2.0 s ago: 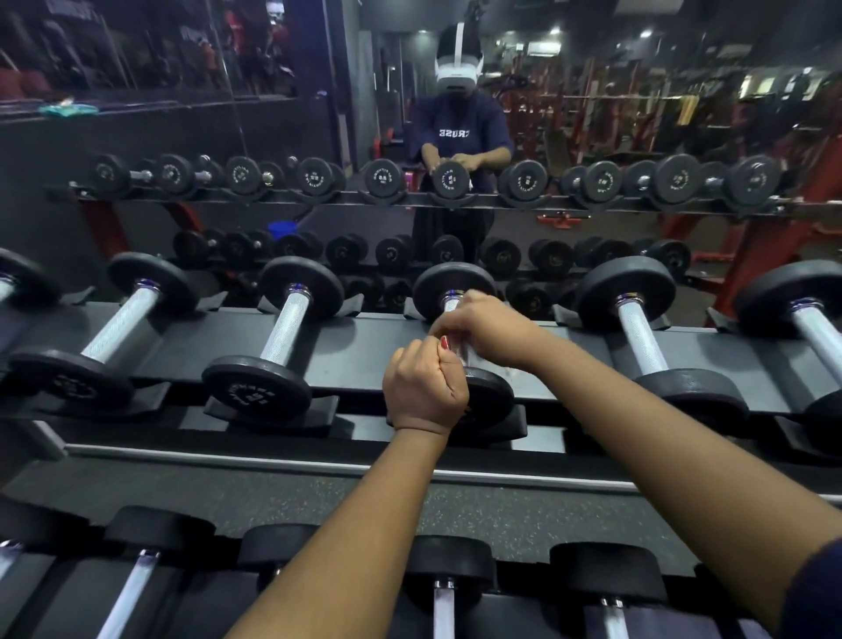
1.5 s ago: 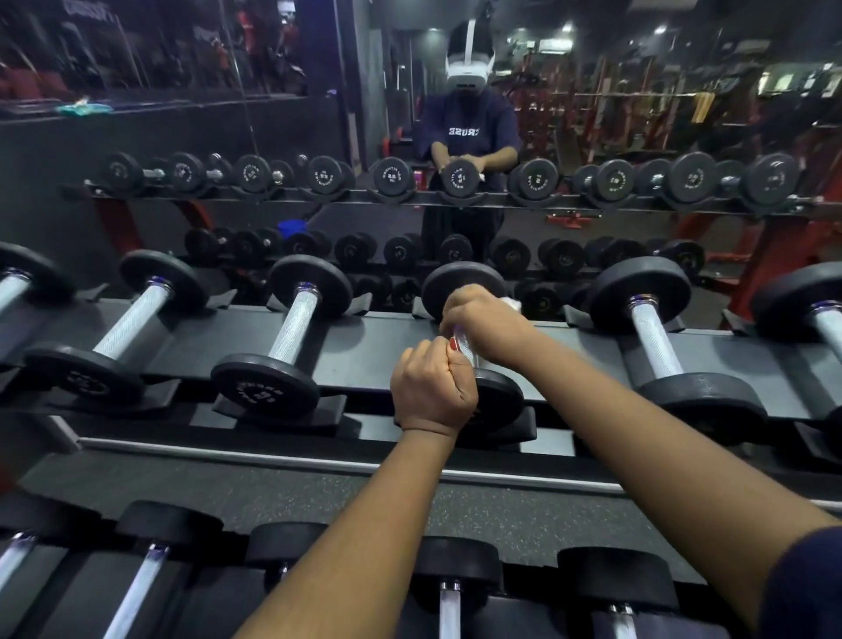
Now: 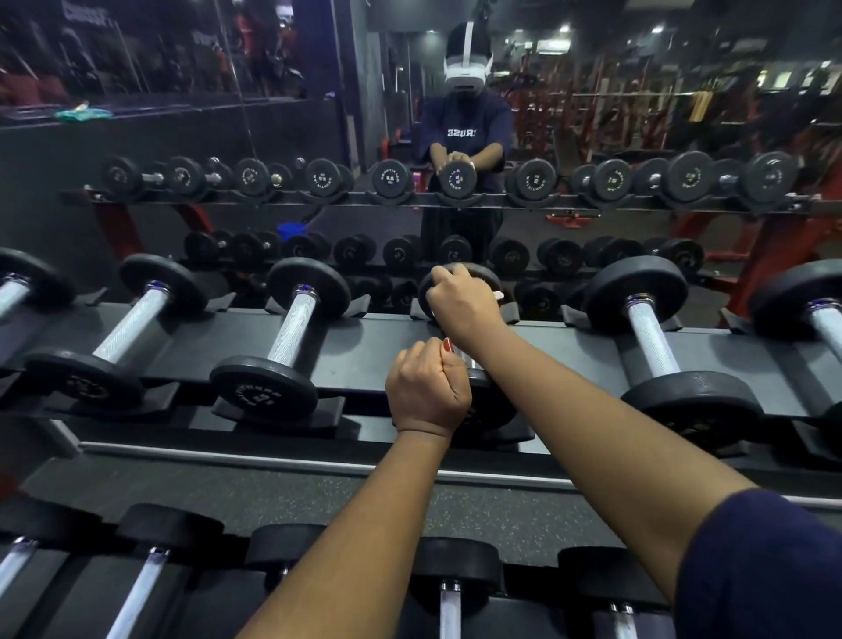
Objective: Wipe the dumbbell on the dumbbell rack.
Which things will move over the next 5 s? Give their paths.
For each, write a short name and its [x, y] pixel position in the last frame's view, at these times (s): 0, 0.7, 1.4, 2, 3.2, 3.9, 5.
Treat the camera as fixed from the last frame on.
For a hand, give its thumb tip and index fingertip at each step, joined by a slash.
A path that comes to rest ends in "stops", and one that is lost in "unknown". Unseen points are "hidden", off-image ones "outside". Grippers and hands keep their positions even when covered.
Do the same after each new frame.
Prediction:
white wipe: [497, 295] [455, 298] [445, 304] [442, 309] hidden hidden [438, 321]
right hand: [446, 297]/[440, 295] [480, 293]/[474, 295] [457, 303]/[459, 308] [452, 303]/[456, 309] [486, 395]/[476, 401] [448, 351]/[461, 362] [463, 346]/[459, 329]

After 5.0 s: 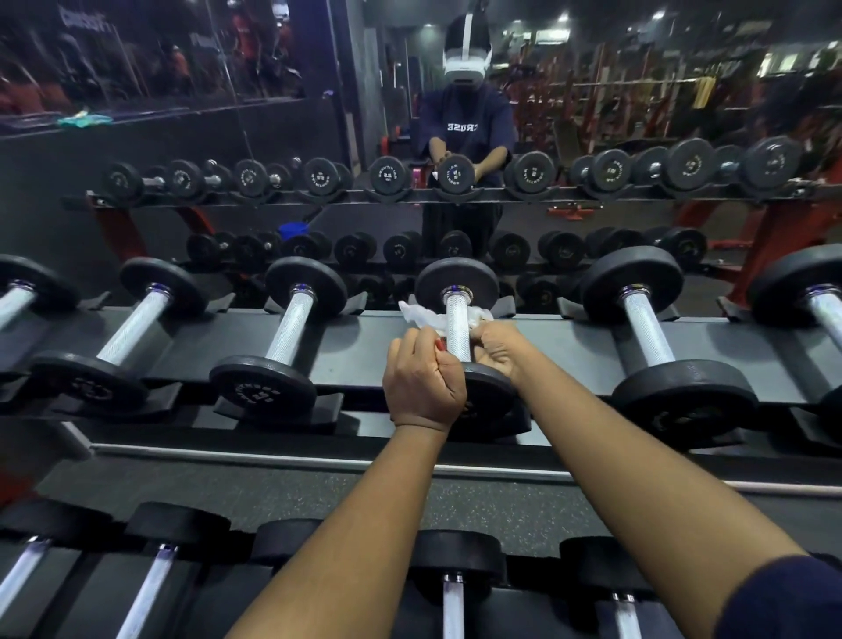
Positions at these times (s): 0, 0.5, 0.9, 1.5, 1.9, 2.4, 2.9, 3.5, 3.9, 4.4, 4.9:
white wipe: [434, 316] [480, 344] [521, 319] [609, 448] [614, 538] [703, 538] [810, 393] [721, 312] [669, 322] [658, 307] [661, 334]
left hand: [435, 350]/[436, 357] [440, 343]/[441, 356] [507, 345]/[495, 294] [581, 461]/[616, 452] [602, 523]/[600, 483] [683, 545]/[691, 562] [734, 401]/[733, 407] [676, 329]/[673, 351] [666, 332]/[684, 368] [693, 347]/[686, 365] [689, 346]/[682, 361]
right hand: [459, 340]/[455, 324] [473, 365]/[475, 363] [532, 348]/[523, 338] [650, 449]/[620, 447] [636, 531]/[638, 550] [713, 540]/[681, 493] [812, 382]/[800, 380] [727, 306]/[723, 307] [674, 323]/[660, 320] [667, 307]/[662, 307] [656, 346]/[636, 336]

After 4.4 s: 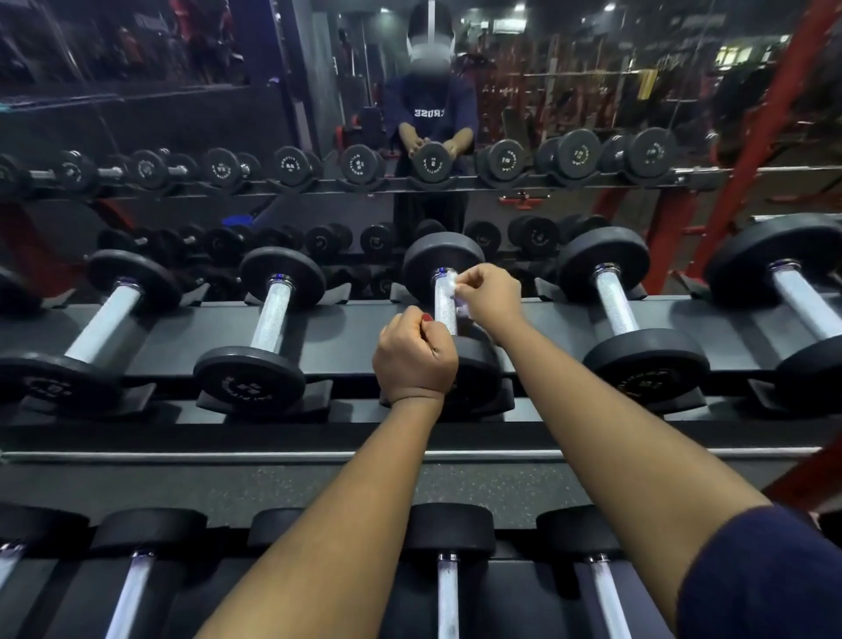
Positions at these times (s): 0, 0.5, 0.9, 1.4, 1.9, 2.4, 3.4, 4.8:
white wipe: [455, 290] [461, 314] hidden hidden hidden [424, 276] [458, 316] [433, 300]
right hand: [463, 289]/[458, 290] [455, 326]/[440, 317] [455, 341]/[454, 334] [439, 311]/[434, 322] [432, 292]/[436, 295] [433, 293]/[429, 299] [467, 319]/[466, 318] [454, 300]/[452, 293]

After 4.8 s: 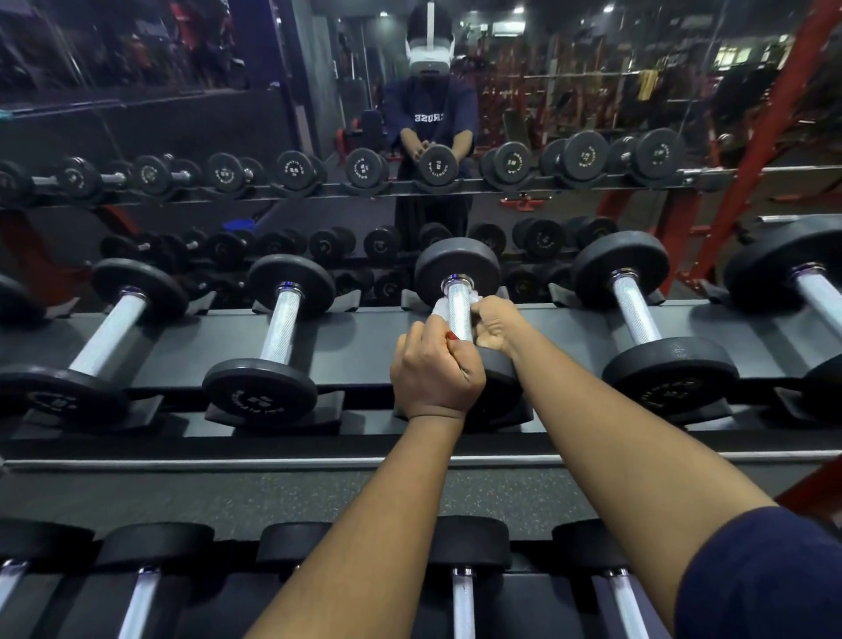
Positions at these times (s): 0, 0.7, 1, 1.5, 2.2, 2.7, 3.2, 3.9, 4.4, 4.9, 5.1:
white wipe: [447, 307] [448, 307] [448, 307] [449, 307] [489, 340] [523, 369] [522, 373] [485, 329] [482, 336] [479, 342] [479, 344]
right hand: [468, 307]/[467, 301] [418, 303]/[420, 304] [420, 293]/[422, 297] [474, 310]/[501, 290] [450, 347]/[446, 352] [492, 359]/[487, 364] [491, 364]/[494, 370] [437, 346]/[437, 354] [438, 344]/[448, 352] [480, 360]/[476, 361] [475, 353]/[480, 359]

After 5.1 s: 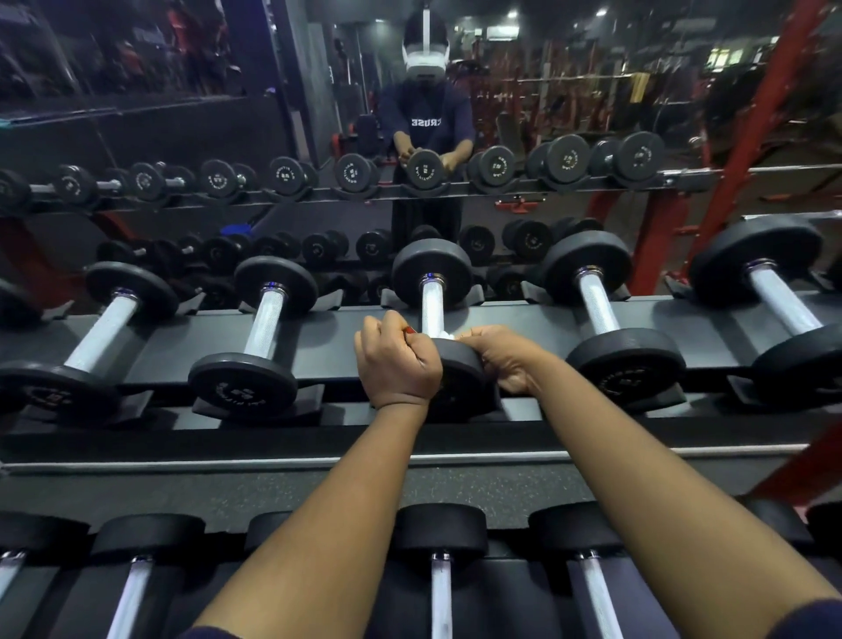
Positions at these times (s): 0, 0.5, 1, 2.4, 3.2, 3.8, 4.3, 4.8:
white wipe: [450, 337] [485, 334] [568, 370] [701, 308] [615, 319] [603, 275] [620, 317] [597, 280]
left hand: [407, 336]/[408, 340] [414, 340]/[410, 343] [578, 379]/[558, 372] [651, 315]/[663, 307] [590, 300]/[602, 308] [627, 318]/[627, 326] stops
right hand: [447, 346]/[451, 351] [490, 326]/[498, 330] [581, 361]/[580, 364] [707, 295]/[711, 291] [613, 321]/[630, 321] [599, 276]/[612, 294] [618, 327]/[606, 332] [609, 278]/[608, 296]

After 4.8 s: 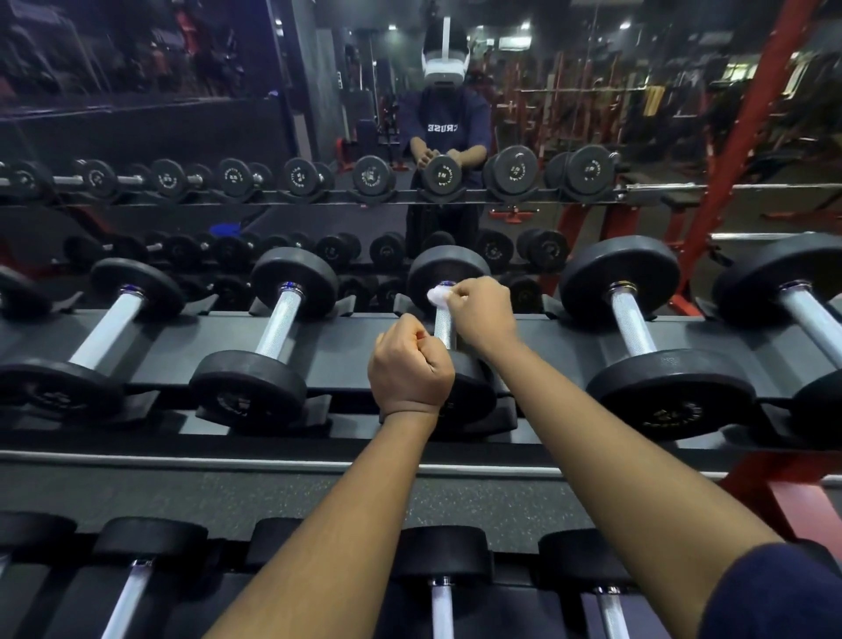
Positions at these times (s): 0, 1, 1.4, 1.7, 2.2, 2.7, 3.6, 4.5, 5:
white wipe: [439, 296] [432, 302] [429, 304] [456, 294] [460, 338] [450, 328] [435, 312] hidden hidden
right hand: [450, 294]/[453, 313] [426, 338]/[442, 342] [434, 296]/[439, 297] [460, 294]/[454, 308] [467, 344]/[458, 343] [438, 285]/[432, 281] [459, 296]/[456, 308] [434, 314]/[433, 325] [457, 366]/[454, 358]

